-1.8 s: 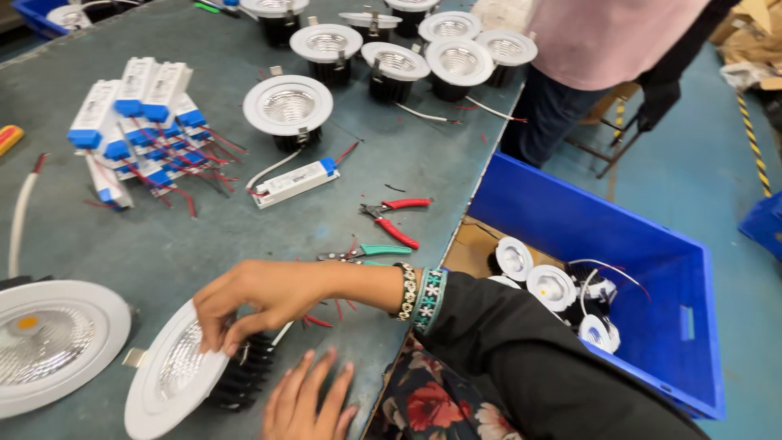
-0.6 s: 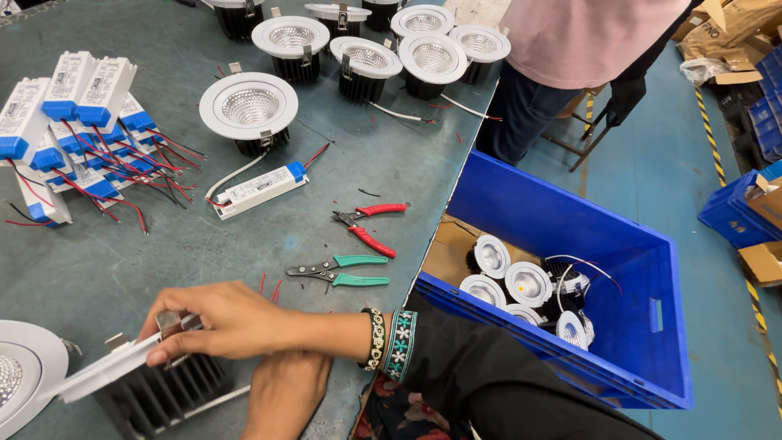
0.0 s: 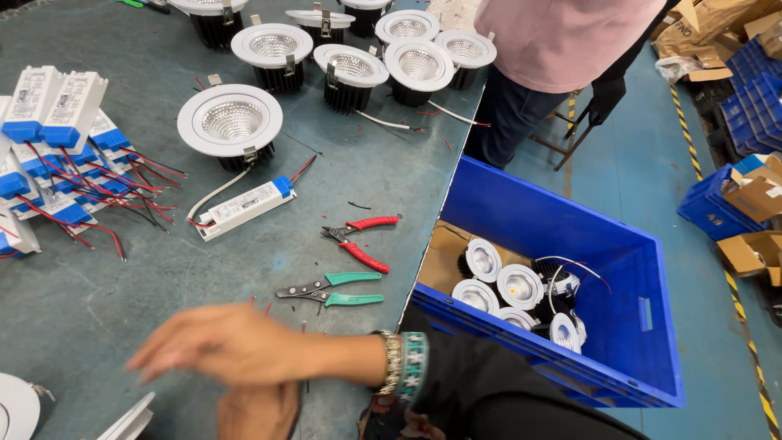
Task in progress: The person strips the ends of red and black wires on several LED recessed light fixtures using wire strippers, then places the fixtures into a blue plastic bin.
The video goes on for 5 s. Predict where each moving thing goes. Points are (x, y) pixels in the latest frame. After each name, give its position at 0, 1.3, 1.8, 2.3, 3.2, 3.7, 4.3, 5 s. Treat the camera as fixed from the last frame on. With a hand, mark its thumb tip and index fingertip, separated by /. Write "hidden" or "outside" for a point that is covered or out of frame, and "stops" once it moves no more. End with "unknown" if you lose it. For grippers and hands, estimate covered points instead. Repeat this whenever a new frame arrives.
red-handled wire cutters: (359, 240) (359, 240) (359, 240) (359, 240) (361, 230) (361, 238) (335, 333) (339, 334)
left hand: (294, 365)/(289, 341) (311, 346)/(309, 335) (301, 345)/(300, 336) (268, 331)/(268, 327) (258, 332)/(270, 320) (267, 336)/(272, 329) (279, 346)/(281, 336) (286, 350)/(287, 338)
right hand: (179, 368)/(166, 374) (320, 316)/(320, 310) (320, 311)/(318, 305) (354, 300)/(352, 268) (376, 244)/(368, 208) (363, 260)/(362, 233) (341, 354)/(325, 320) (346, 350)/(328, 322)

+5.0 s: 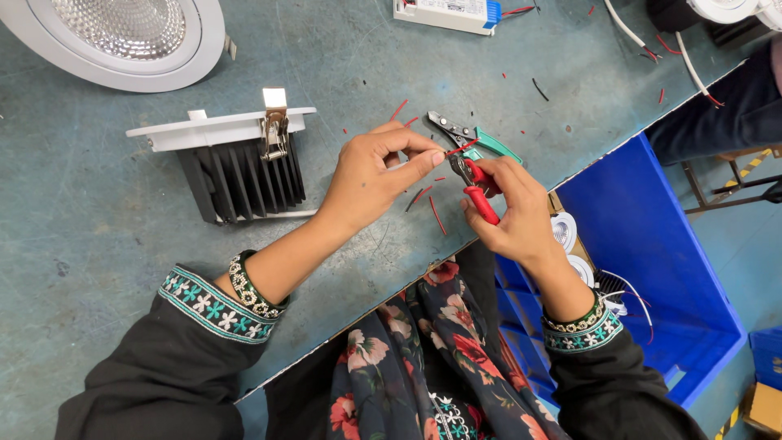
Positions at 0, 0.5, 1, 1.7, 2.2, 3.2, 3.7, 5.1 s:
red-handled wire cutters: (475, 183) (471, 185) (512, 106) stops
green-handled wire strippers: (473, 138) (473, 138) (473, 138) (473, 138) (473, 138) (473, 138) (473, 138) (511, 99)
left hand: (437, 159)/(439, 151) (433, 161)/(435, 155) (416, 142)/(421, 140) (413, 174)/(409, 163) (400, 187)/(397, 176) (386, 181)/(382, 173) (402, 179)/(402, 170) (389, 172)/(387, 164)
right hand: (467, 203)/(472, 167) (464, 195)/(470, 176) (490, 136)/(523, 94) (430, 163)/(425, 153) (422, 172)/(421, 170) (413, 173)/(411, 175) (428, 165)/(424, 167) (510, 114)/(513, 94)

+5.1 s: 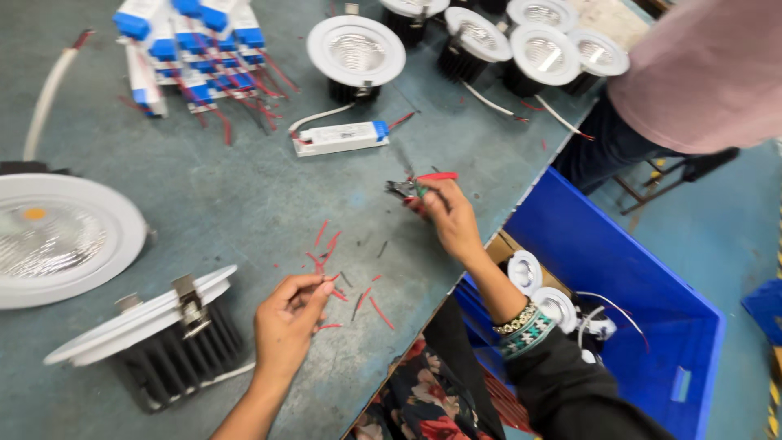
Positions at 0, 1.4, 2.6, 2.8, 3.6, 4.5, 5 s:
green-handled wire strippers: (418, 192) (360, 265) (363, 270) (363, 270) (363, 282) (369, 240) (374, 245)
left hand: (328, 290)/(326, 282) (317, 280)/(321, 273) (320, 282)/(324, 274) (320, 281)/(324, 274) (318, 279)/(324, 272) (333, 291)/(337, 288) (340, 299)/(341, 294)
right hand: (418, 206)/(417, 189) (381, 282)/(356, 256) (377, 279)/(366, 267) (376, 277)/(367, 267) (367, 301)/(373, 311) (352, 291)/(341, 274) (354, 293)/(352, 284)

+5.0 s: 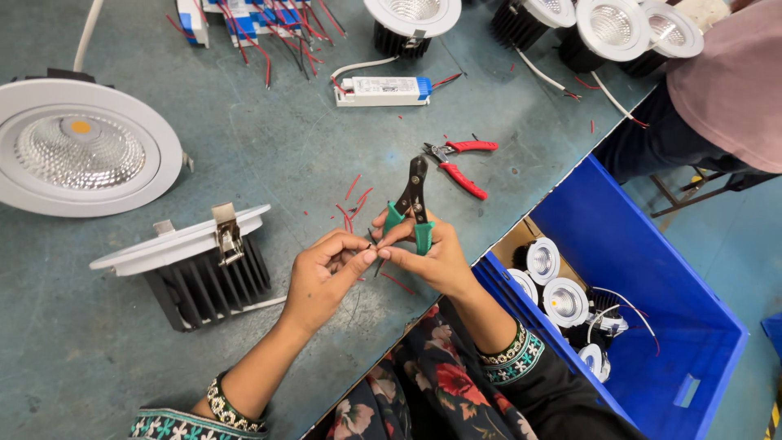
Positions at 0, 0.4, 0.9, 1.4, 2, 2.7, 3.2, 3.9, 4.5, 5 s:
green-handled wire strippers: (412, 208) (413, 217) (438, 220) (406, 215) (400, 225) (400, 232) (404, 232) (409, 238) (409, 240) (442, 196)
left hand: (371, 257)/(371, 253) (366, 252)/(366, 246) (362, 237)/(361, 237) (366, 241)/(368, 244) (367, 243)/(367, 241) (371, 252)/(376, 248) (369, 253)/(375, 249) (372, 254)/(377, 253) (372, 254)/(381, 255) (365, 247)/(379, 251)
right hand: (385, 254)/(384, 244) (381, 253)/(385, 244) (398, 237)/(408, 227) (432, 222)/(408, 204) (419, 239)/(388, 212) (419, 241)/(383, 220) (418, 239)/(411, 230) (402, 247)/(419, 234) (419, 241)/(429, 236) (444, 220)/(422, 237)

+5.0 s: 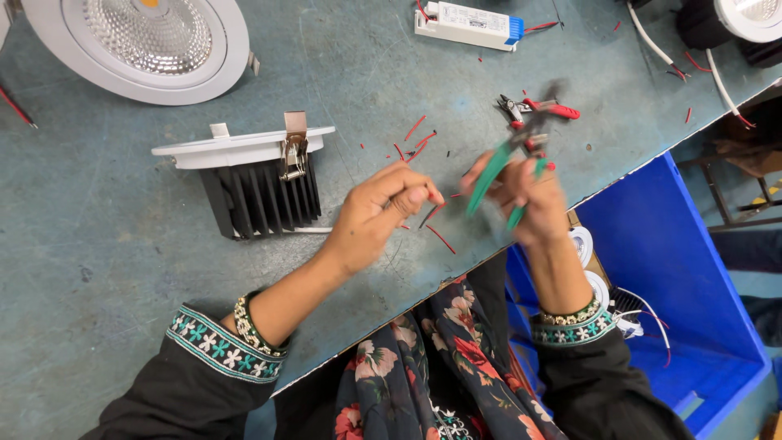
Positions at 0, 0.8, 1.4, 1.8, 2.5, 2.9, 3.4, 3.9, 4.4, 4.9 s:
white recessed LED fixture with black heat sink: (254, 180) (254, 180) (240, 171) (233, 182) hidden hidden outside outside hidden hidden
green-handled wire strippers: (519, 153) (476, 155) (488, 147) stops
left hand: (422, 192)/(434, 201) (252, 195)/(98, 68) (208, 168)/(163, 114) (224, 173)/(220, 130) (7, 65)/outside unknown
right hand: (514, 180)/(480, 194) (464, 185)/(485, 158) (487, 181)/(495, 171) (484, 184)/(491, 179) (505, 179)/(509, 175) (490, 188)/(493, 184) (499, 186)/(501, 182) (498, 177)/(500, 175) (596, 250)/(584, 247) (533, 287)/(539, 288)

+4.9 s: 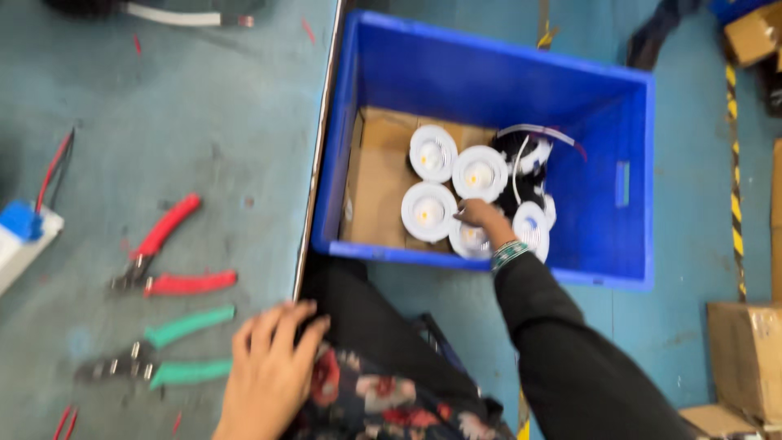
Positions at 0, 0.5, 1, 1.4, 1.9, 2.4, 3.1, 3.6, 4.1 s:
red-handled wire cutters: (169, 257) (169, 257) (169, 257) (169, 257) (169, 257) (169, 257) (169, 257) (169, 257) (183, 224)
white recessed LED fixture with black heat sink: (429, 211) (424, 206) (418, 211) (448, 190) (461, 215) outside outside stops
left hand: (313, 347)/(321, 317) (327, 326)/(326, 333) (315, 334)/(320, 313) (309, 317)/(316, 305) (274, 375)/(269, 348) outside/(305, 428) outside (167, 437)/(164, 425) (180, 424)/(181, 407)
right hand: (446, 217)/(455, 206) (425, 197)/(442, 179) (425, 200)/(426, 201) (472, 173)/(471, 174) (530, 205)/(485, 154) outside (40, 409)/(37, 390) (220, 260)/(206, 235) (212, 227)/(186, 163)

